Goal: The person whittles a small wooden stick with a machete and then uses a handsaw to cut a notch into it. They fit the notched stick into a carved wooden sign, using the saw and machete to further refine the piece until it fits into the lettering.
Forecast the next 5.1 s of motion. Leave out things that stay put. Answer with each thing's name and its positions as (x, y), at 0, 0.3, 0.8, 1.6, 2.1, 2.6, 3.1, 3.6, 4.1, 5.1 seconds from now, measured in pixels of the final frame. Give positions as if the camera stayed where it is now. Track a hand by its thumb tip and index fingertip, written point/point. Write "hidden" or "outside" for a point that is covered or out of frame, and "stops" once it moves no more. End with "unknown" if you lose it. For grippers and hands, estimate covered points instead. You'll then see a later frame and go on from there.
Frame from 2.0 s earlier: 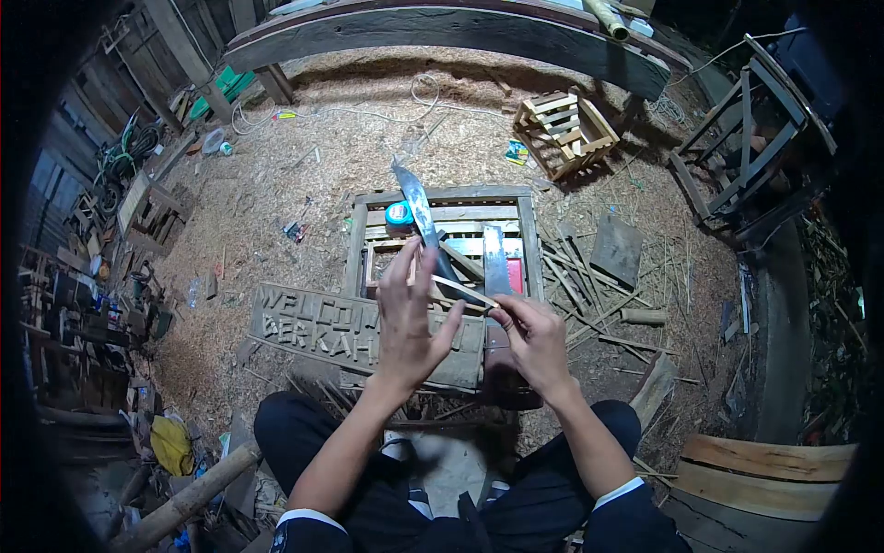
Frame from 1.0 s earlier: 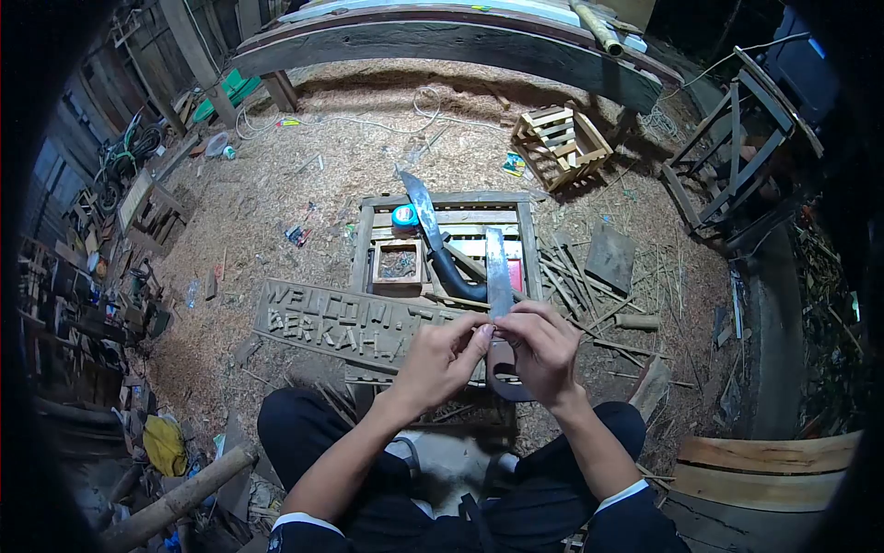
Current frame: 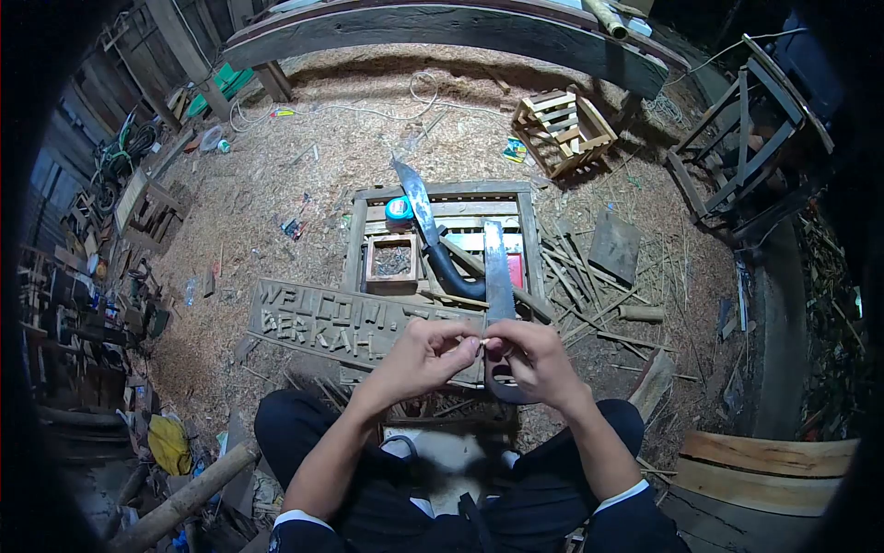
small thin wooden stick: (483, 341) (489, 322) (481, 331) (462, 338) (474, 333) (474, 355) (507, 313) (513, 295) (486, 348) (426, 352)
left hand: (475, 342)/(479, 342) (480, 334)/(486, 326) (461, 340)/(476, 324) (457, 342)/(454, 336) (460, 343)/(455, 337) (447, 339)/(451, 331) (452, 307)/(456, 295) (482, 403)/(483, 389) (460, 362)/(460, 343) (404, 350)/(405, 333)
right hand: (488, 342)/(486, 329) (490, 320)/(495, 307) (476, 337)/(480, 318) (463, 343)/(467, 334) (470, 339)/(472, 332) (480, 359)/(481, 360) (517, 306)/(486, 322) (524, 309)/(514, 294) (492, 342)/(495, 333) (448, 363)/(439, 354)

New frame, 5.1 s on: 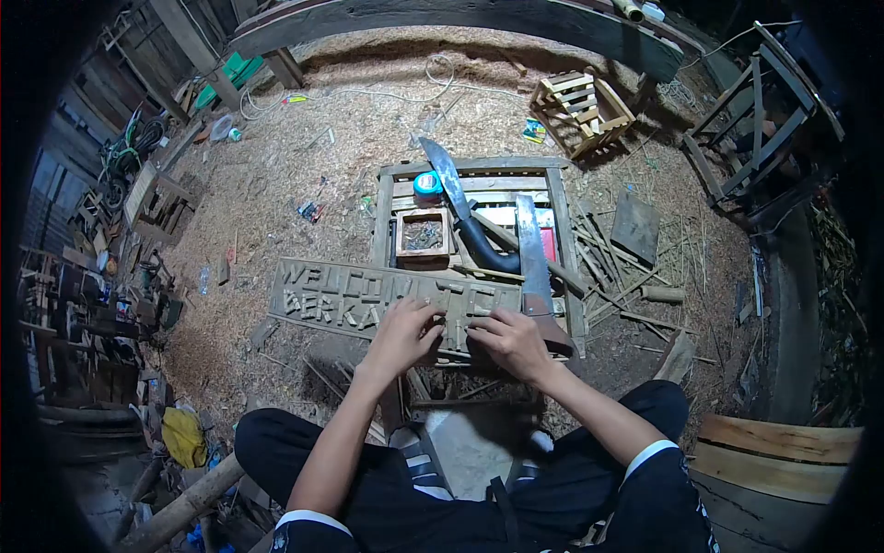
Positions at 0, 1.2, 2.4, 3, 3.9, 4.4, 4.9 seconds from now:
small thin wooden stick: (463, 326) (497, 319) (477, 327) (460, 321) stops
left hand: (440, 325)/(441, 307) (495, 322)/(498, 309) (464, 341)/(483, 297) (449, 329)/(452, 308) (456, 333)/(461, 318) (453, 338)/(459, 323) (443, 325)/(451, 309)
right hand: (486, 338)/(476, 328) (503, 322)/(506, 315) (495, 345)/(483, 325) (474, 325)/(472, 316) (478, 327)/(478, 318) (476, 326)/(472, 317) (468, 329)/(473, 318)

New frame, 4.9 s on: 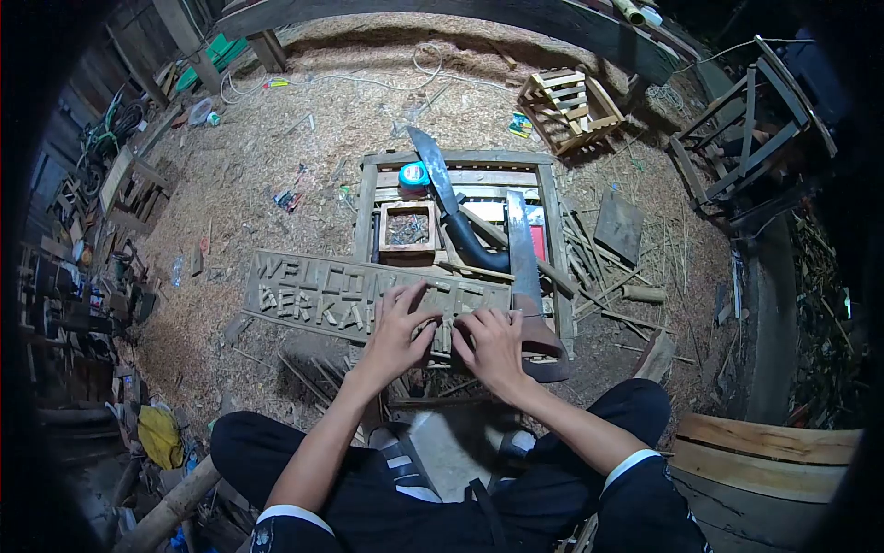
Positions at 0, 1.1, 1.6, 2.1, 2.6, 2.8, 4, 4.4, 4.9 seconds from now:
left hand: (430, 326)/(439, 309) (432, 329)/(446, 313) (434, 329)/(444, 313) (421, 318)/(436, 303) (422, 330)/(443, 313) (414, 317)/(430, 300) (387, 233)/(390, 221) (385, 236)/(395, 228) (395, 231)/(391, 225)
right hand: (456, 330)/(461, 319) (460, 326)/(462, 318) (461, 327)/(459, 316) (471, 326)/(470, 315) (462, 327)/(463, 319) (469, 326)/(469, 314) (456, 263)/(452, 248) (452, 253)/(448, 238) (457, 252)/(456, 247)

